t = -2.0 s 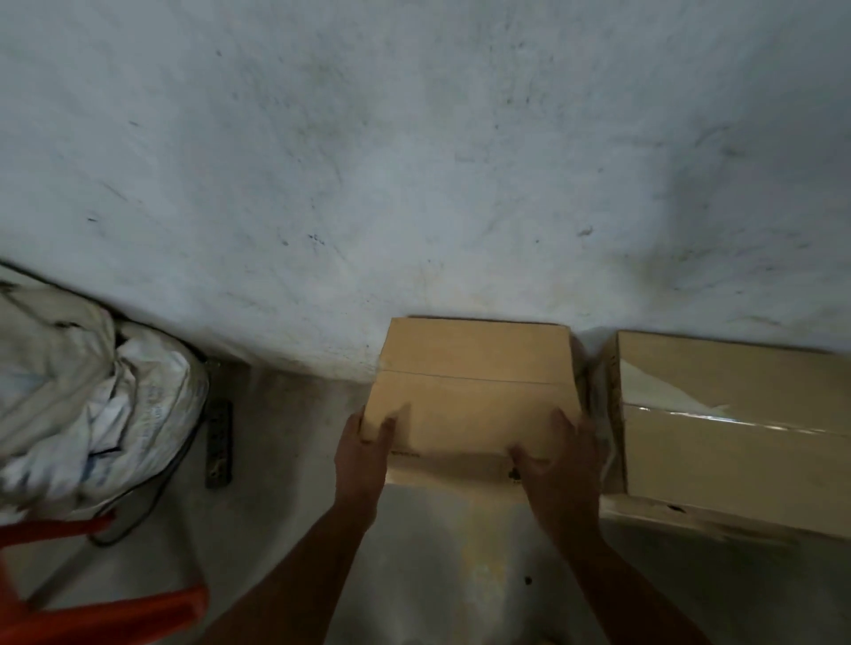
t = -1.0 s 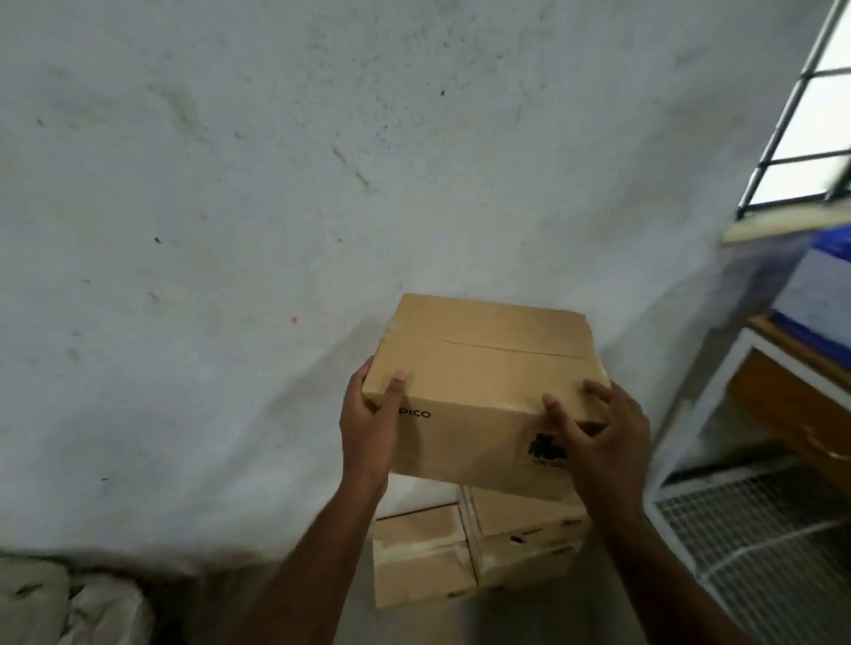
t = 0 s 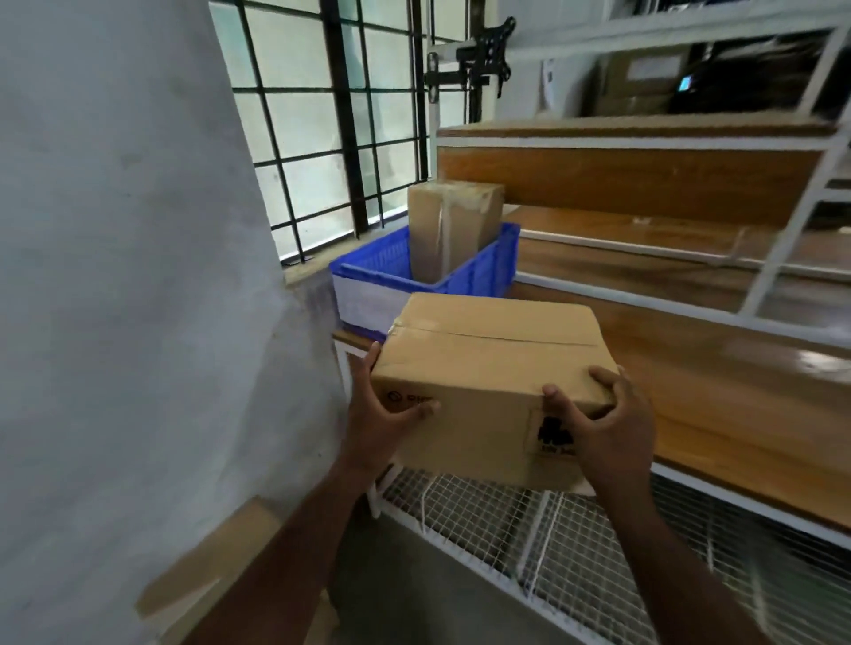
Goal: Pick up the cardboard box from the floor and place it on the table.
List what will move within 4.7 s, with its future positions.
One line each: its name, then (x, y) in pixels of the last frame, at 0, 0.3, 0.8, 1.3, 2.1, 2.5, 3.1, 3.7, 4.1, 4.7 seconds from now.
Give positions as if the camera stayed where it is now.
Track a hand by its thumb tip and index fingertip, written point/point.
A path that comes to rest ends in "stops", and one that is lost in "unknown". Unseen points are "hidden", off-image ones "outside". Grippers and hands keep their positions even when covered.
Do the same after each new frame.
brown PICO cardboard box: (495, 388) (556, 374) (572, 331) (581, 321) (587, 323) (587, 328) stops
left hand: (444, 402)/(386, 344) (506, 383)/(461, 323) (529, 342)/(504, 296) (555, 342)/(559, 292) (578, 300)/(572, 290) (581, 299)/(576, 286) (572, 290)/(556, 269) (588, 295)/(591, 277) (572, 289)/(560, 270) (557, 279)/(533, 276)
right hand: (549, 388)/(587, 372) (596, 394)/(642, 366) (599, 362)/(648, 339) (571, 337)/(601, 303) (585, 299)/(604, 301) (584, 299)/(605, 295) (615, 296)/(653, 290) (590, 295)/(608, 279) (619, 298)/(653, 289) (636, 295)/(672, 293)

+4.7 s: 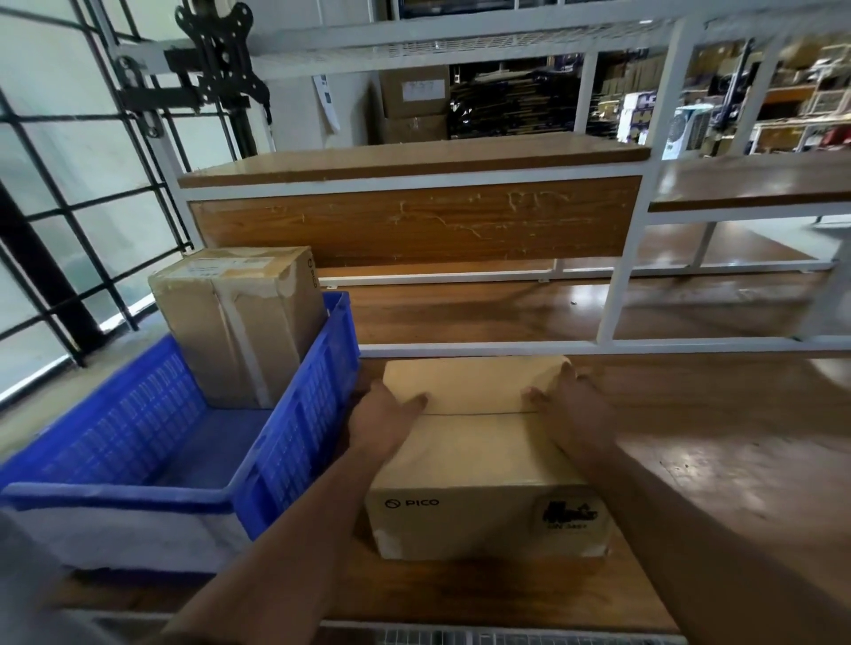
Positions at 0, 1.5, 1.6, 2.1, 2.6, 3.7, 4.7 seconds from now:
brown PICO cardboard box: (484, 456) (485, 424) (487, 424) (484, 420) (484, 420) (484, 422) (480, 433)
left hand: (426, 391)/(389, 387) (467, 407)/(455, 363) (448, 367)/(450, 362) (457, 365)/(451, 333) (438, 366)/(418, 335) (438, 374)/(412, 340) (417, 447)/(347, 374)
right hand: (532, 388)/(565, 370) (475, 401)/(485, 374) (482, 365)/(488, 369) (482, 364)/(487, 341) (524, 364)/(547, 338) (522, 375)/(537, 352) (547, 448)/(604, 355)

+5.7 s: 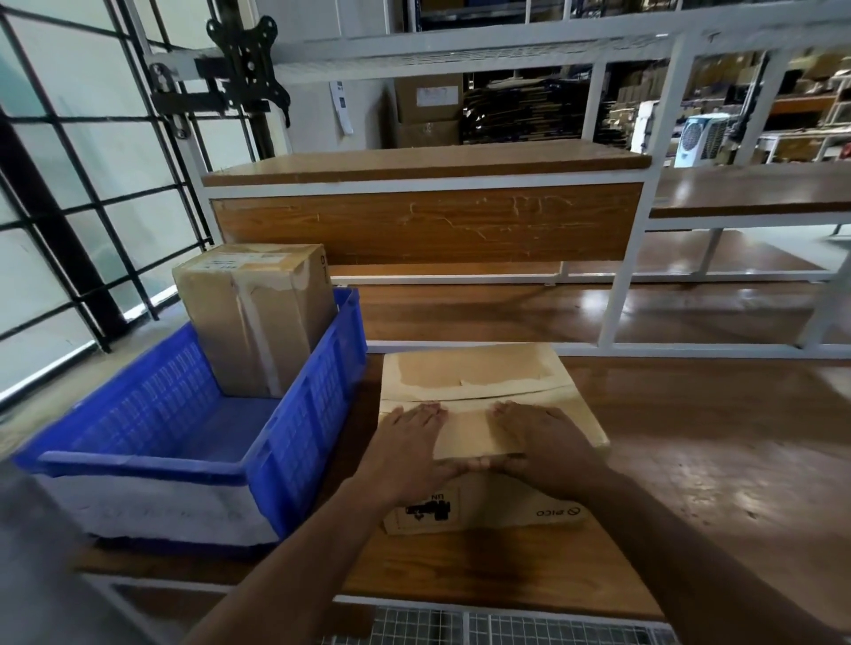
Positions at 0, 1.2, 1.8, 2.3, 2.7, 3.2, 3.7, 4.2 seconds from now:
brown PICO cardboard box: (484, 436) (486, 433) (481, 433) (481, 431) (480, 431) (480, 394) (475, 400) (473, 397)
left hand: (471, 455)/(450, 405) (460, 394)/(446, 363) (452, 381)/(430, 351) (457, 378)/(457, 350) (438, 369)/(387, 348) (429, 351)/(371, 312) (422, 408)/(375, 360) (461, 387)/(443, 334)
right hand: (486, 452)/(491, 406) (486, 385)/(499, 361) (506, 372)/(527, 348) (482, 372)/(485, 346) (519, 362)/(549, 350) (534, 356)/(589, 310) (529, 411)/(580, 367) (473, 382)/(492, 330)

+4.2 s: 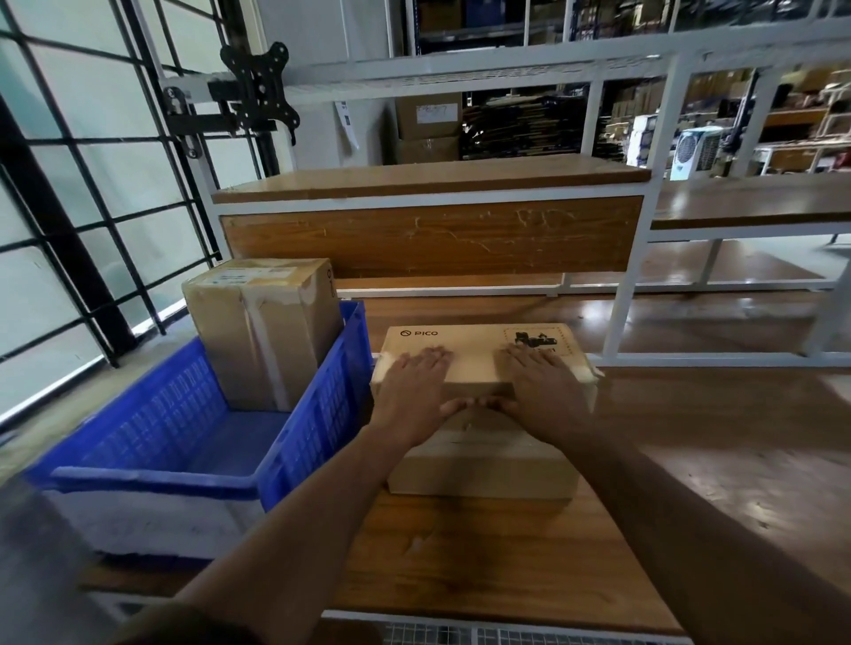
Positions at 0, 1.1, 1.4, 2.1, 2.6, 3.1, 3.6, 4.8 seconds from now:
brown PICO cardboard box: (483, 408) (481, 407) (482, 406) (480, 406) (482, 407) (479, 406) (498, 392) (485, 391)
left hand: (470, 398)/(451, 346) (448, 357)/(423, 329) (447, 357)/(421, 329) (450, 386)/(436, 359) (455, 381)/(439, 353) (424, 390)/(390, 354) (431, 445)/(417, 437) (467, 360)/(441, 318)
right hand: (483, 393)/(500, 341) (499, 353)/(522, 338) (509, 351)/(537, 338) (515, 386)/(531, 365) (512, 384)/(526, 361) (548, 422)/(566, 416) (492, 354)/(496, 307) (487, 349)/(507, 315)

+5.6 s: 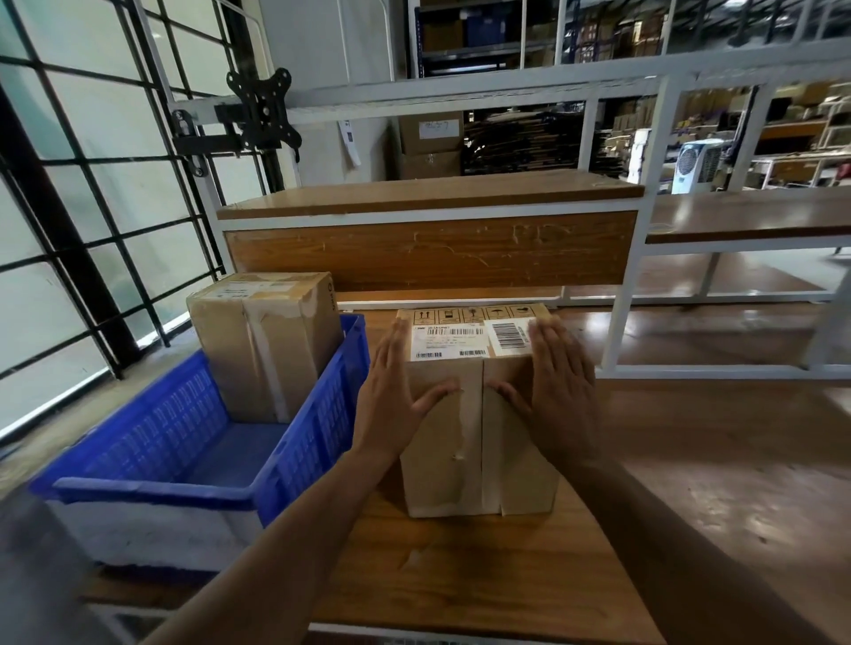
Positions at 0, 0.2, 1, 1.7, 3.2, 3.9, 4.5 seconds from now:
brown PICO cardboard box: (479, 408) (479, 406) (469, 393) (462, 409) (458, 400) (459, 404) (486, 378)
left hand: (457, 380)/(409, 319) (437, 439)/(407, 400) (415, 429)/(391, 401) (370, 324)/(395, 335) (453, 364)/(435, 330) (381, 410)/(396, 417) (380, 372)/(410, 406)
right hand: (495, 380)/(537, 324) (519, 423)/(573, 375) (534, 413)/(536, 403) (519, 335)/(536, 320) (457, 358)/(460, 334) (501, 412)/(511, 409) (523, 399)/(542, 338)

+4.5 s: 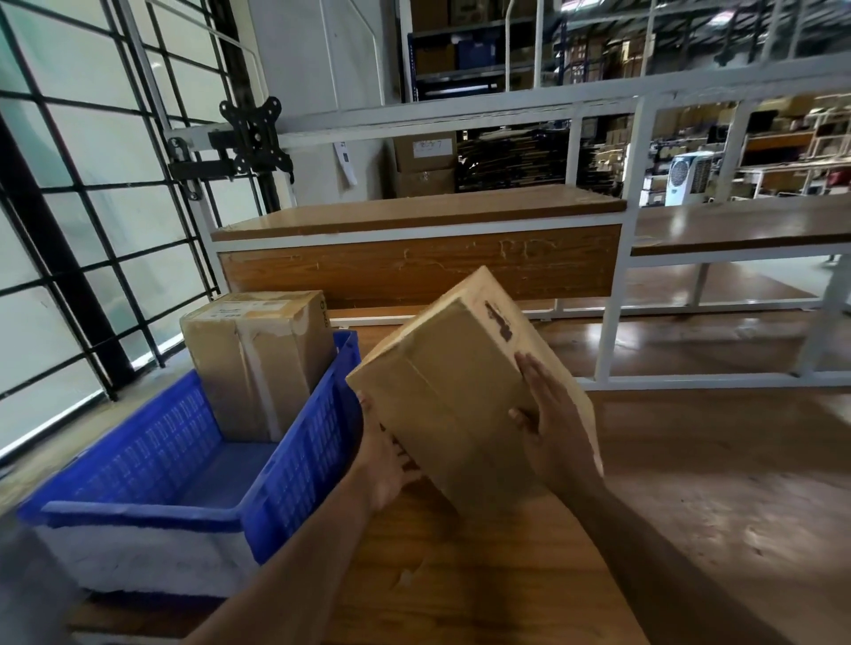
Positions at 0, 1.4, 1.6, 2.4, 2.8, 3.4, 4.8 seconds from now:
brown PICO cardboard box: (472, 392) (465, 396) (459, 385) (442, 391) (445, 383) (442, 385) (369, 498)
left hand: (367, 388)/(400, 421) (374, 367)/(360, 355) (389, 359)/(368, 344) (439, 396)/(424, 367) (446, 403)/(439, 376) (445, 395)/(435, 364) outside
right hand: (508, 412)/(525, 351) (527, 403)/(541, 386) (525, 375)/(543, 357) (478, 392)/(482, 394) (460, 387)/(467, 392) (458, 385)/(463, 369) outside

